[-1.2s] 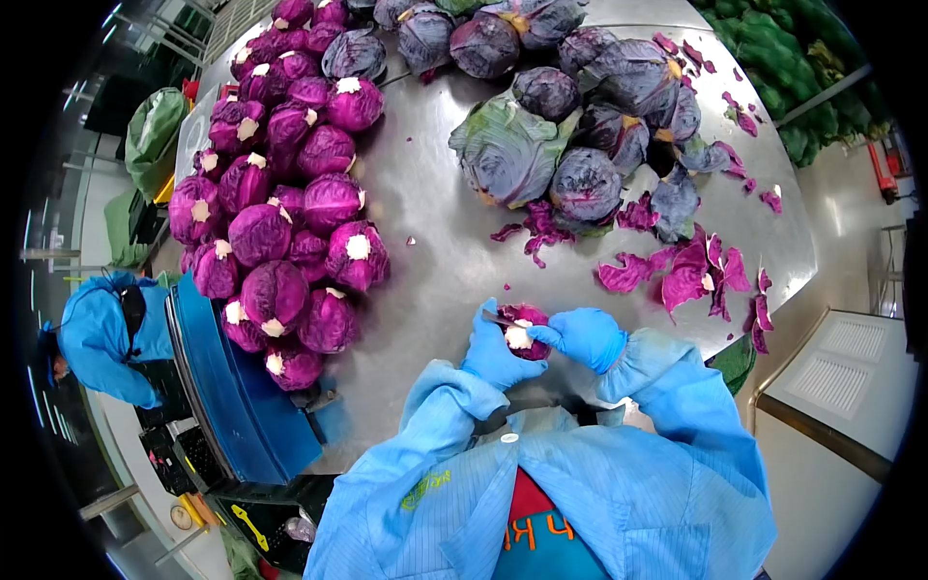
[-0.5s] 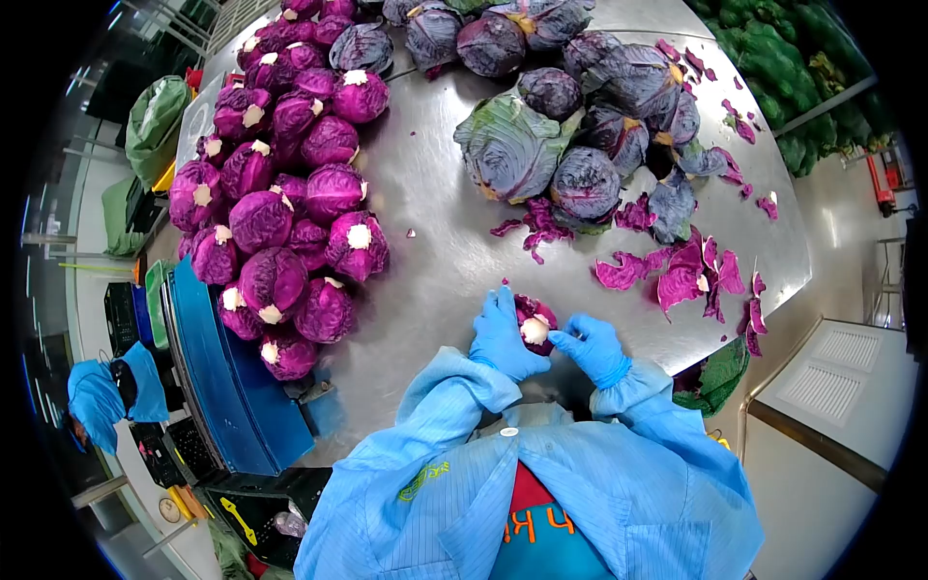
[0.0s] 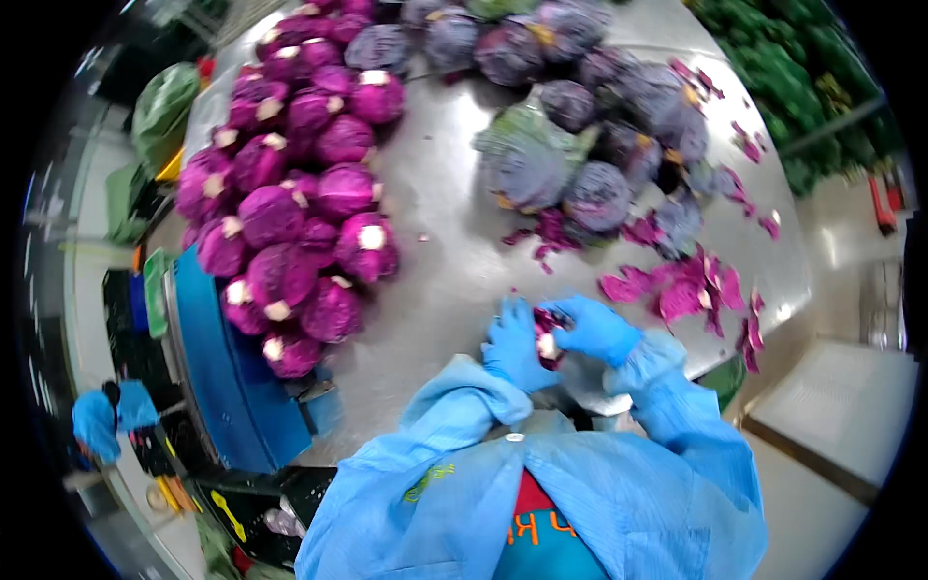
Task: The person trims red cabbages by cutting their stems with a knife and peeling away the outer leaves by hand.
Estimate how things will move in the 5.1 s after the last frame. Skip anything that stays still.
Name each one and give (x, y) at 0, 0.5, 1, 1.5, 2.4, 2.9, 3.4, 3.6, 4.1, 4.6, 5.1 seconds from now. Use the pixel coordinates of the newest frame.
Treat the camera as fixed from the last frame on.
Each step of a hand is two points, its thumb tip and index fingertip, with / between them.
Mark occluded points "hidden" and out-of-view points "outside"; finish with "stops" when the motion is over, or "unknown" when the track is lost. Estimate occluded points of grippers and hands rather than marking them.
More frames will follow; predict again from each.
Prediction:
small red cabbage: (548, 338) hidden hidden hidden (524, 346) (536, 335) (539, 334) (538, 334) (534, 340) (531, 340) (550, 349)
small knife: hidden hidden hidden hidden hidden hidden (523, 306) (523, 306) (543, 312) (557, 311) (570, 309)
small rounded purple leaf piece: hidden hidden hidden hidden hidden hidden hidden hidden (532, 308) (620, 296) (620, 296)
left hand: (560, 368)/(521, 297) (555, 342)/(544, 312) (558, 337)/(549, 313) (557, 357)/(536, 321) (541, 381)/(499, 312) (550, 369)/(510, 291) (551, 363)/(530, 293) (551, 366)/(532, 299) (543, 375)/(523, 303) (549, 371)/(507, 301) (567, 371)/(532, 309)
right hand: (553, 336)/(544, 314) (562, 330)/(560, 324) (568, 327)/(567, 320) (613, 284)/(605, 281) (542, 343)/(546, 315) (541, 327)/(536, 313) (541, 319)/(542, 306) (547, 313)/(549, 302) (533, 326)/(538, 296) (576, 329)/(583, 298) (565, 333)/(559, 331)

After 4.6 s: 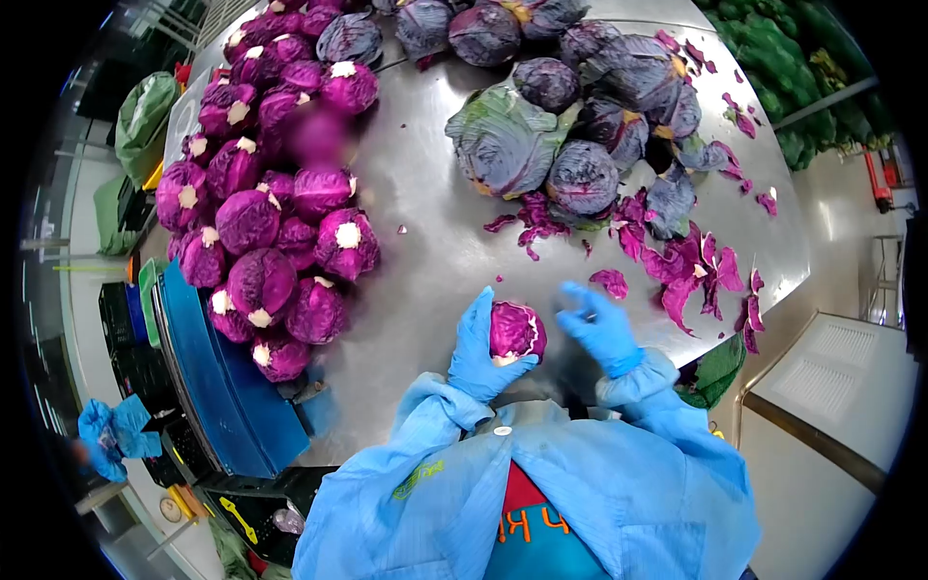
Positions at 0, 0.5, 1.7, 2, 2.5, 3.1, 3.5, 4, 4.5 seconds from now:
small red cabbage: (515, 333) (537, 341) (503, 348) (507, 354) (499, 348) (513, 344) (501, 335) stops
small knife: (543, 300) (557, 298) (523, 297) (518, 290) (522, 306) (527, 327) (528, 330) (530, 333) hidden
narrow purple leaf strip: hidden hidden hidden hidden hidden hidden (584, 350) (608, 302) (608, 302)
left hand: (536, 365)/(488, 294) (555, 363)/(514, 302) (512, 362)/(485, 311) (516, 377)/(503, 315) (507, 354)/(479, 312) (529, 349)/(495, 309) (509, 316)/(490, 306) (516, 319)/(499, 313) (500, 304)/(476, 309)
right hand: (563, 319)/(570, 286) (552, 324)/(547, 320) (525, 327)/(516, 318) (543, 311)/(544, 305) (539, 360)/(537, 323) (533, 374)/(547, 344) (582, 351)/(592, 342) (526, 354)/(531, 328) (581, 336)/(585, 321)

